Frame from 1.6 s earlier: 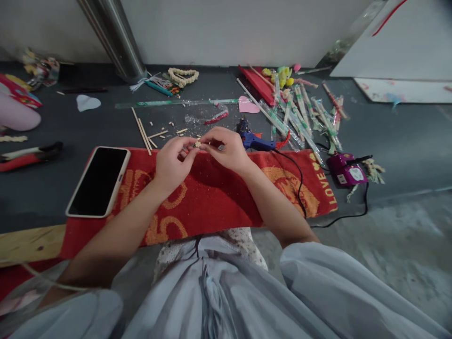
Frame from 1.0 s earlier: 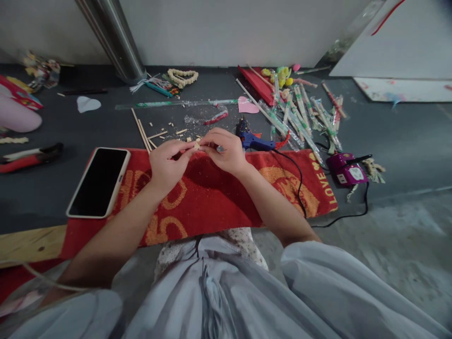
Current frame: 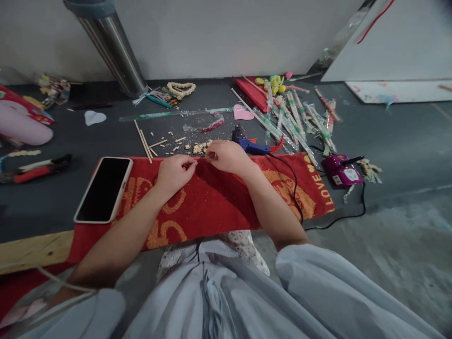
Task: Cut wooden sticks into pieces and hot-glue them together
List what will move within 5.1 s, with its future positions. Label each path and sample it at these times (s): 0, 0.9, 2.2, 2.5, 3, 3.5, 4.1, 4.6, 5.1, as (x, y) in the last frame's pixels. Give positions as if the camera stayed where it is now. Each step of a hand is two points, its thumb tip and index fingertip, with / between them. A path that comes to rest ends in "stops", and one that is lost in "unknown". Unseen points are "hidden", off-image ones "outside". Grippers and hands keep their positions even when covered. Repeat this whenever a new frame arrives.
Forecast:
short thin wooden stick: hidden hidden hidden hidden (175, 147) (193, 155) stops
left hand: (193, 164)/(196, 164) (192, 167)/(193, 169) (169, 152)/(172, 152) (169, 153)/(172, 153) (173, 150)/(173, 150) (196, 155)/(190, 158) (196, 155)/(189, 159) (197, 156)/(192, 159) (193, 156)/(190, 159)
right hand: (211, 157)/(207, 159) (220, 137)/(224, 145) (217, 141)/(221, 147) (217, 141)/(220, 147) (209, 148)/(210, 149) (194, 155)/(194, 151) (196, 155)/(194, 153) (198, 156)/(192, 155) (217, 143)/(215, 145)

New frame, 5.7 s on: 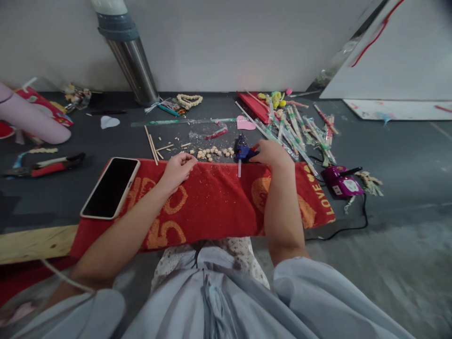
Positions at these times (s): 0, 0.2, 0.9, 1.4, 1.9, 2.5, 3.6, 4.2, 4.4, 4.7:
blue hot glue gun: (244, 151) (243, 150) (235, 124) (219, 130) (212, 133) (210, 135) (212, 136) stops
short thin wooden stick: (196, 159) (196, 159) (191, 152) (187, 145) stops
left hand: (197, 160)/(196, 163) (197, 160)/(196, 163) (191, 153)/(189, 156) (187, 148)/(185, 152) (185, 145)/(183, 149) (183, 142)/(181, 147) stops
right hand: (252, 160)/(254, 150) (251, 157)/(253, 149) (227, 132)/(233, 136) (217, 134)/(216, 148) (216, 138)/(218, 156) (217, 142)/(216, 160) (218, 143)/(220, 162) stops

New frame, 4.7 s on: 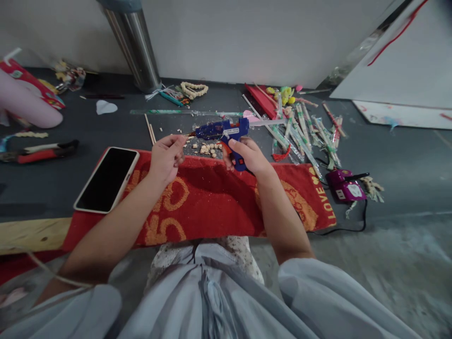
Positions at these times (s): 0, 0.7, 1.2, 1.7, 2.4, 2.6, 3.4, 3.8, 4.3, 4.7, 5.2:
blue hot glue gun: (225, 130) (225, 130) (225, 131) (226, 130) (236, 126) (248, 123) (249, 146) stops
short thin wooden stick: (189, 137) (189, 138) (188, 138) (188, 137) (188, 138) (189, 137) (190, 138) (189, 139) (190, 139) (189, 138) (196, 146)
left hand: (189, 134)/(185, 141) (188, 134)/(183, 141) (188, 134)/(182, 141) (190, 133)/(184, 141) (186, 133)/(183, 139) (188, 133)/(184, 141) (191, 136)/(188, 142) (190, 137)/(186, 142) (190, 140)/(187, 143) (190, 137)/(186, 142) (201, 145)/(194, 149)
right hand: (227, 140)/(226, 158) (227, 140)/(227, 159) (227, 141)/(228, 161) (228, 140)/(228, 159) (234, 136)/(234, 149) (240, 134)/(242, 139) (220, 150)/(217, 149) (199, 149)/(196, 153) (196, 149)/(194, 152) (203, 150)/(199, 150) (206, 154)/(207, 148)

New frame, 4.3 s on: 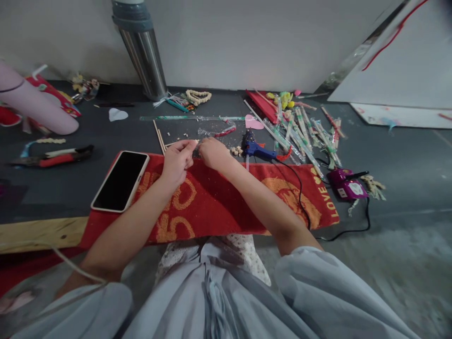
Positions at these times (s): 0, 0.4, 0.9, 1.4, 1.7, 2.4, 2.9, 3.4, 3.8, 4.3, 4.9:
short thin wooden stick: (198, 141) (198, 140) (204, 148) (209, 152) (210, 152) (209, 152) stops
small glued cluster of wooden bits: hidden (201, 149) (210, 150) (212, 150) (212, 149) (212, 149) (212, 150) (210, 151) stops
left hand: (199, 142)/(195, 145) (198, 139)/(194, 144) (208, 147)/(201, 151) (211, 151)/(207, 154) (211, 152)/(208, 155) (212, 151)/(207, 155) (211, 150)/(206, 154) (210, 150)/(205, 153) (209, 148)/(204, 152) (207, 149)/(204, 152) (206, 151)/(204, 153)
right hand: (202, 151)/(200, 154) (209, 152)/(205, 152) (213, 155)/(213, 150) (218, 156)/(212, 152) (215, 155)/(213, 150) (214, 155)/(216, 149) (213, 148)/(215, 145) (208, 149)/(215, 146) (208, 151)/(210, 147) (207, 150)/(209, 153) (208, 151)/(209, 154)

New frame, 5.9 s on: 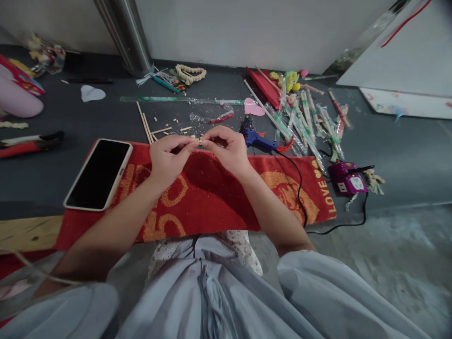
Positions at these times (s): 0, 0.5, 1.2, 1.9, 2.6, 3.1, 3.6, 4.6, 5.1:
blue hot glue gun: (252, 137) (252, 137) (252, 137) (252, 137) (252, 137) (252, 137) (249, 134) (250, 128) (253, 101)
short thin wooden stick: (198, 141) (198, 141) (197, 141) (198, 144) (201, 149) (201, 146) (186, 127) stops
left hand: (197, 141)/(197, 144) (196, 141)/(196, 143) (198, 142)/(194, 143) (201, 145)/(197, 148) (205, 153)/(199, 153) (203, 150)/(198, 151) (183, 133)/(182, 137) (182, 129)/(177, 136) (185, 130)/(182, 136)
right hand: (199, 140)/(201, 144) (198, 139)/(201, 142) (195, 145)/(199, 143) (203, 148)/(205, 147) (204, 151)/(203, 152) (202, 151)/(203, 145) (253, 142)/(259, 133) (253, 136)/(257, 130) (241, 121)/(240, 119)

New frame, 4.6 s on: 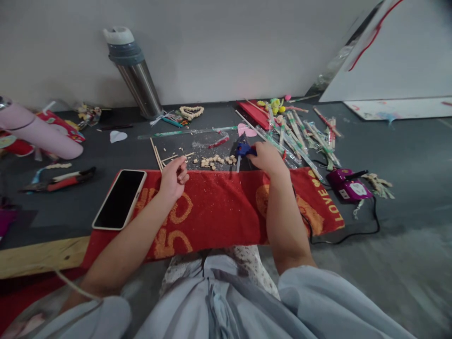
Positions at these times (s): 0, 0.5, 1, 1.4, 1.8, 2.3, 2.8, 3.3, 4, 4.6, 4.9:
blue hot glue gun: (244, 149) (238, 132) (230, 138) (233, 138) (230, 140) (225, 146) (223, 150) (224, 150) (225, 150) (226, 150) (228, 148)
left hand: (186, 157)/(183, 163) (188, 157)/(186, 162) (188, 159)/(190, 161) (191, 161)/(193, 162) (191, 162)/(194, 162) (193, 163)/(191, 165) (193, 161)/(189, 166) (195, 160)/(188, 168) (196, 161)/(187, 168) (197, 162)/(189, 168) (195, 161)/(194, 162)
right hand: (249, 155)/(252, 150) (233, 146)/(233, 144) (222, 147)/(222, 152) (224, 146)/(221, 154) (221, 149)/(222, 157) (224, 158)/(225, 165) (226, 163)/(231, 171) (226, 164)/(231, 171) (227, 164)/(235, 170) (227, 164)/(235, 170) (230, 162)/(232, 167)

